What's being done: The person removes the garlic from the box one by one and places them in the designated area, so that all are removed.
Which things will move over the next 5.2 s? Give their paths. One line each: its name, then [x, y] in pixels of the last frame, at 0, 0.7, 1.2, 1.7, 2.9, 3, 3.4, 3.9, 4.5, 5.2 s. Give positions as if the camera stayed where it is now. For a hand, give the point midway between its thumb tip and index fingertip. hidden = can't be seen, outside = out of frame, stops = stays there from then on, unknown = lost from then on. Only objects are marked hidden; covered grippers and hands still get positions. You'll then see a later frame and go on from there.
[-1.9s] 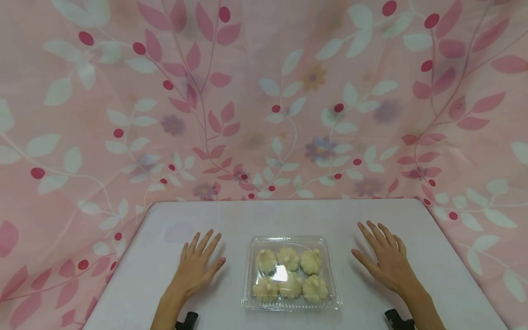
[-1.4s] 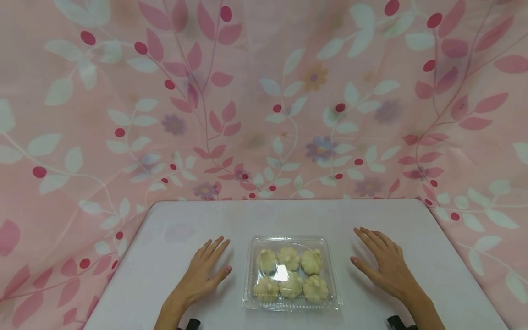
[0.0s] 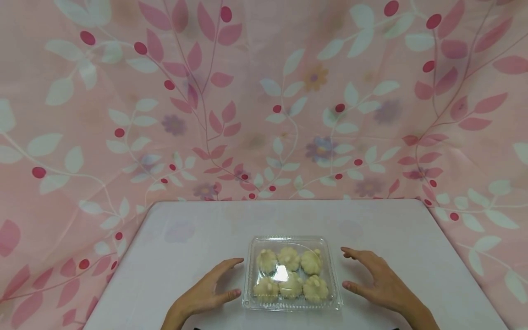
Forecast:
left hand: [239, 276] [242, 282] [243, 283] [244, 283] [245, 289] stops
right hand: [341, 268] [337, 275] [335, 282] stops

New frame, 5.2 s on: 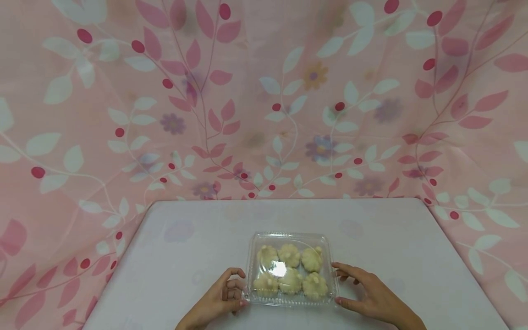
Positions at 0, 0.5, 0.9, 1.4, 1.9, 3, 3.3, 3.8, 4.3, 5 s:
left hand: [243, 291] [244, 290] [245, 291] [246, 290] [245, 292] [246, 290] [245, 283] [242, 262] [241, 239] [243, 226]

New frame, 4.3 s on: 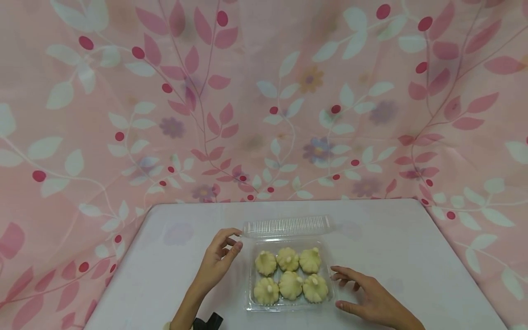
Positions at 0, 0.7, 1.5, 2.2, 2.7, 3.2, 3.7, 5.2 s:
left hand: [239, 241] [242, 228] [243, 233] [245, 239] [246, 239] [240, 257] [240, 276] [243, 295]

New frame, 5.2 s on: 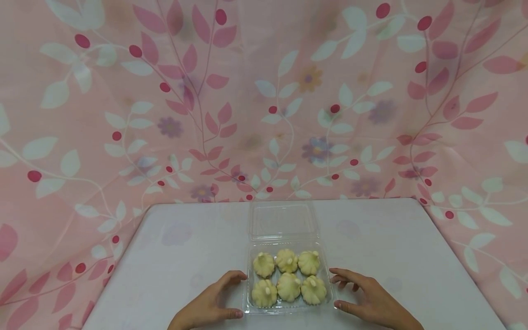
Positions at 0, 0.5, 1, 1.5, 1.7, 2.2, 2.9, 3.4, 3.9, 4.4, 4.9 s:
right hand: [332, 288] [332, 284] [328, 280] [318, 282] [316, 284] [314, 287] [312, 288] [313, 286] [318, 279] [314, 281] [312, 289]

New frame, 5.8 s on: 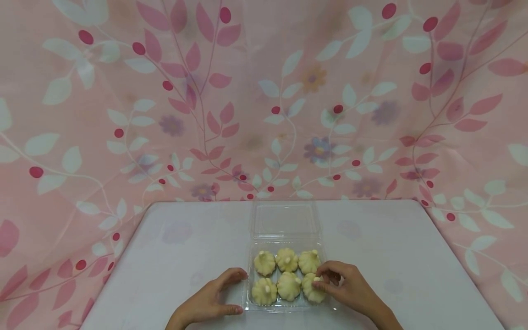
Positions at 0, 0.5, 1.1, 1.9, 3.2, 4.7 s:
white garlic bulb: [314, 287] [326, 272] [339, 255] [342, 251] [338, 257] [338, 256]
right hand: [315, 284] [332, 268] [347, 249] [348, 244] [341, 249] [322, 263]

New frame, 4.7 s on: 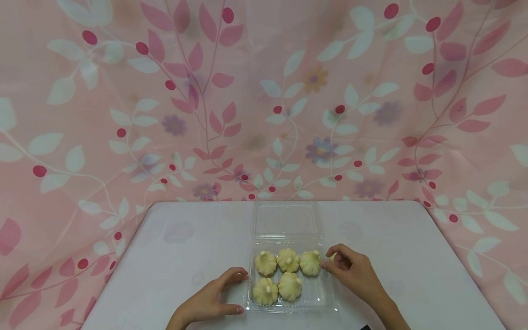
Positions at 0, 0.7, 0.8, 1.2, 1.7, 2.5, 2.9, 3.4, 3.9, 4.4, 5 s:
white garlic bulb: [290, 286] [290, 286] [290, 286] [290, 286] [290, 286] [290, 287] [294, 286] [298, 285] [307, 275] [324, 265] [341, 254]
right hand: [323, 264] [313, 273] [311, 274] [306, 279] [302, 283] [298, 287] [295, 287] [299, 283] [312, 272] [330, 260] [350, 247]

